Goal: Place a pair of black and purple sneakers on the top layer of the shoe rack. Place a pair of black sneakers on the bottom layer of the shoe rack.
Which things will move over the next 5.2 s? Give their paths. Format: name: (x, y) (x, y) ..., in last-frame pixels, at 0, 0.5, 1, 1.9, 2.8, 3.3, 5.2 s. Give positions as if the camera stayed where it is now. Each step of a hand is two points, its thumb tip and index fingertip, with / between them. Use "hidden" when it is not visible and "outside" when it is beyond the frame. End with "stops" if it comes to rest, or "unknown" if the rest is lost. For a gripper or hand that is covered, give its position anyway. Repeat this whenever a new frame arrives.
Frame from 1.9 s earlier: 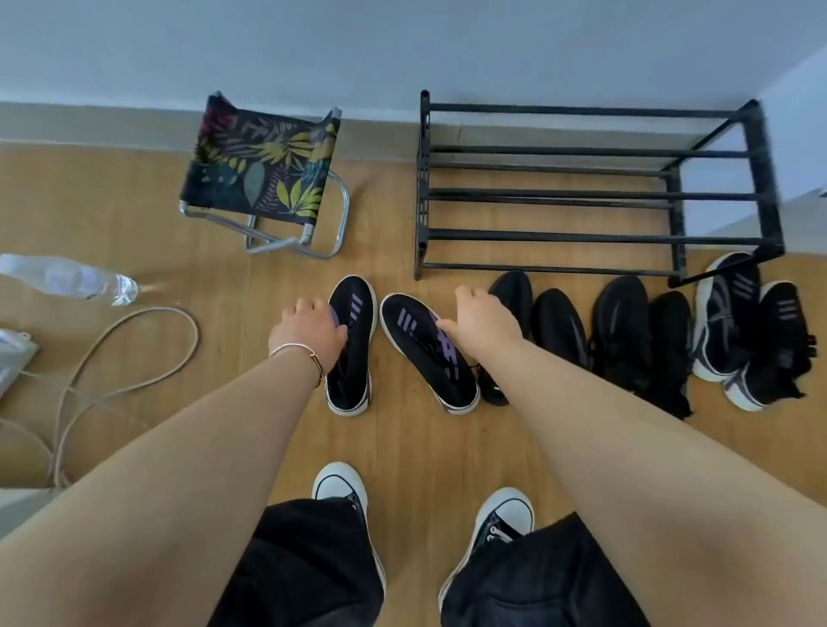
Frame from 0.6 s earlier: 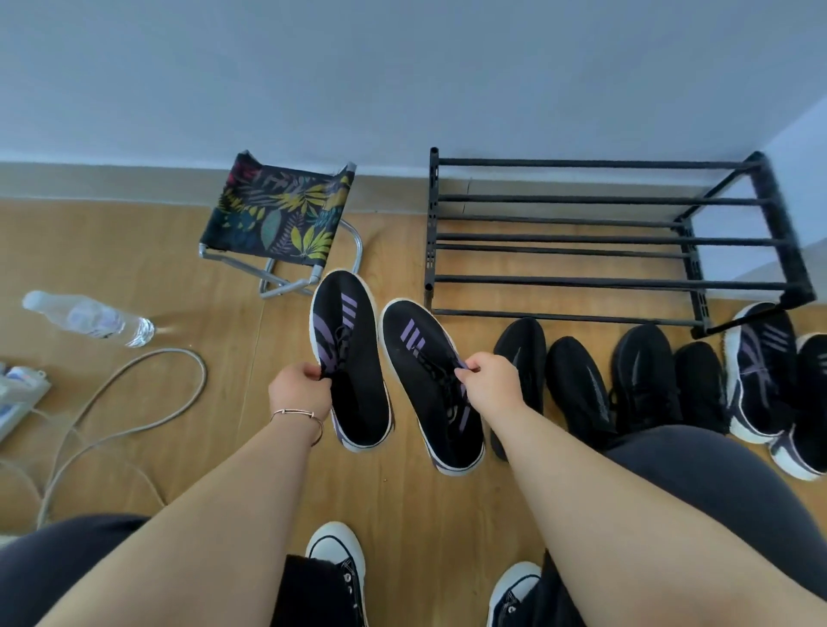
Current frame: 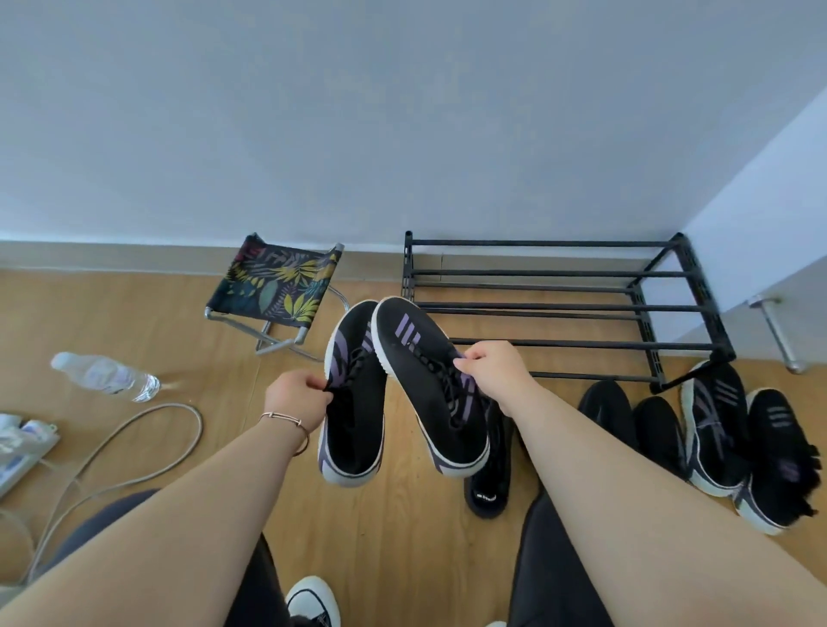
black and purple sneaker: (353, 392) (430, 287) (430, 283) stops
black and purple sneaker: (432, 385) (498, 292) (485, 287) stops
all-black sneaker: (548, 451) (548, 451) (548, 451) (548, 451) (550, 463) (544, 470) hidden
left hand: (326, 396)/(330, 392) (402, 291)/(404, 292) (406, 280)/(404, 273) (508, 360)/(500, 337) (486, 457)/(464, 445) (472, 449)/(466, 452) unknown
right hand: (458, 359)/(461, 375) (519, 278)/(524, 284) (506, 272)/(513, 274) (552, 360)/(561, 327) (559, 459)/(576, 456) (564, 459)/(572, 463) unknown

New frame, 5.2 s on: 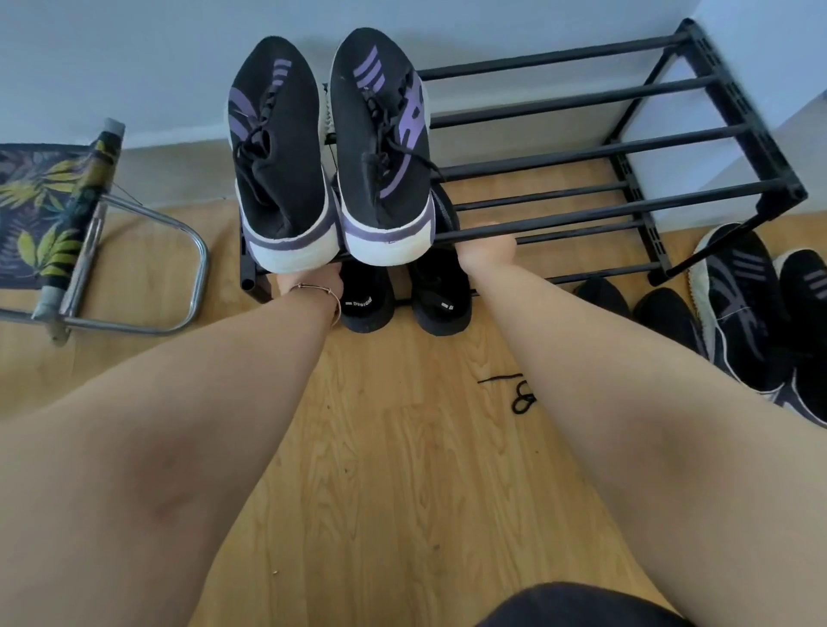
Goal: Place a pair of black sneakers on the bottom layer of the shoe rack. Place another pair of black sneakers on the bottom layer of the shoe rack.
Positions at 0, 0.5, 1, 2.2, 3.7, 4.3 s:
all-black sneaker: hidden (366, 280) (372, 275) (350, 296) stops
all-black sneaker: hidden (431, 265) (431, 261) (421, 244) stops
all-black sneaker: (602, 297) (602, 297) (602, 297) (602, 297) (556, 349) (511, 237)
all-black sneaker: (667, 318) (667, 318) (667, 318) (667, 318) (633, 363) (574, 238)

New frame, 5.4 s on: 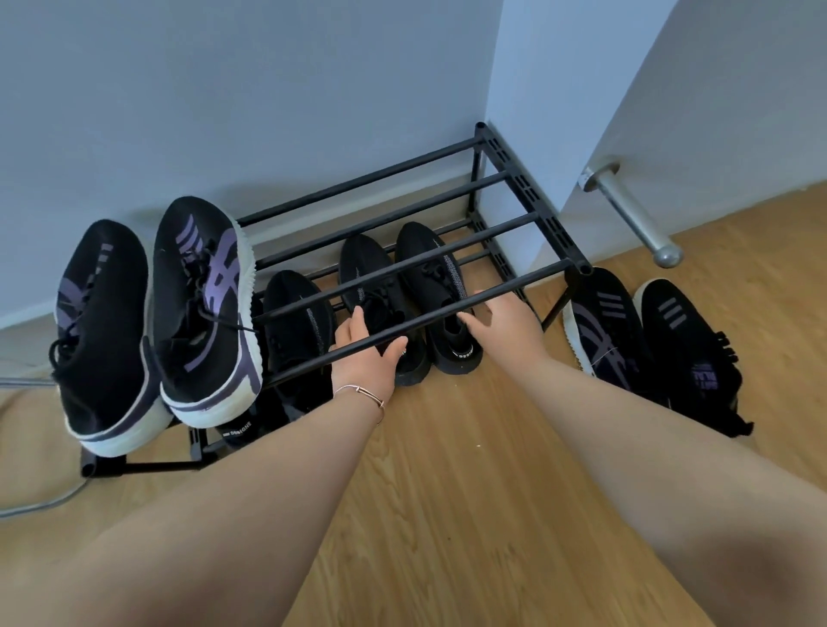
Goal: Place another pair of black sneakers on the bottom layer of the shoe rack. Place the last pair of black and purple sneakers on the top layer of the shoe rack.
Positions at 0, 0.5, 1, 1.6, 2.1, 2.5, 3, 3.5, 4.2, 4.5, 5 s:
black and purple sneaker with tongue label: (606, 328) (606, 328) (606, 328) (606, 328) (614, 352) (613, 363) (595, 403) (512, 451) (446, 527) (409, 453) (371, 280)
black and purple sneaker with tongue label: (691, 354) (691, 354) (691, 354) (691, 354) (692, 367) (691, 382) (681, 436) (626, 483) (607, 529) (569, 445) (475, 257)
left hand: (400, 337)/(355, 307) (433, 409)/(399, 339) (487, 405)/(440, 357) (627, 369)/(573, 354) (606, 377)/(583, 369) (593, 386)/(584, 374) (564, 422)/(568, 408) (479, 491)/(480, 469) (401, 559)/(402, 534) (369, 507)/(368, 477) (346, 321)/(349, 301)
right hand: (462, 311)/(474, 303) (516, 418)/(517, 350) (700, 403)/(692, 345) (705, 368)/(722, 357) (713, 363)/(711, 366) (718, 380)/(712, 380) (707, 439)/(705, 441) (667, 485)/(673, 504) (635, 457)/(649, 471) (610, 394)/(611, 408) (504, 227)/(513, 231)

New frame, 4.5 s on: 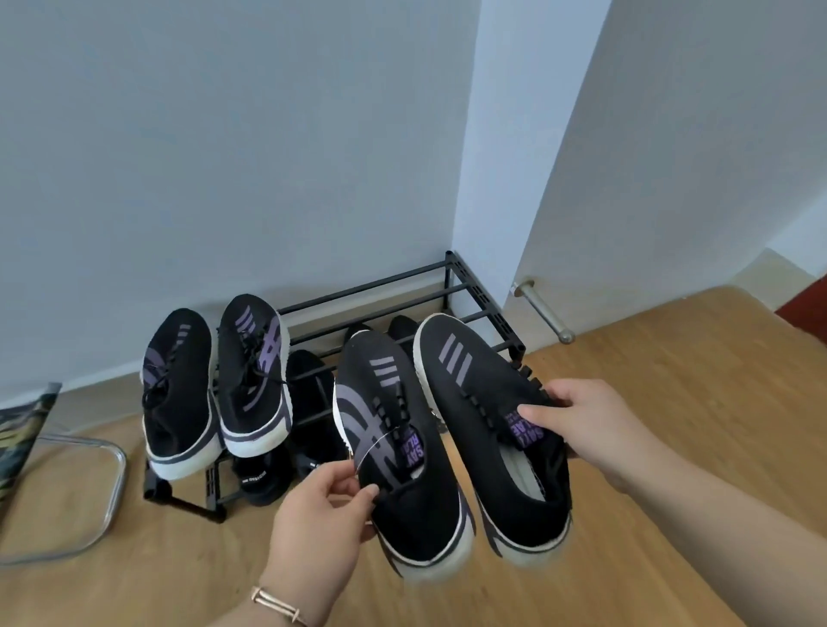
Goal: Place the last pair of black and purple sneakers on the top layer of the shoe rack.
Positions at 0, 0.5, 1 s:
black and purple sneaker with tongue label: (401, 452) (374, 349) (364, 330)
black and purple sneaker with tongue label: (496, 437) (443, 333) (427, 314)
left hand: (374, 490)/(374, 469) (356, 375)/(358, 362) (350, 352)/(351, 354)
right hand: (521, 410)/(522, 417) (460, 315)/(467, 318) (441, 294)/(453, 296)

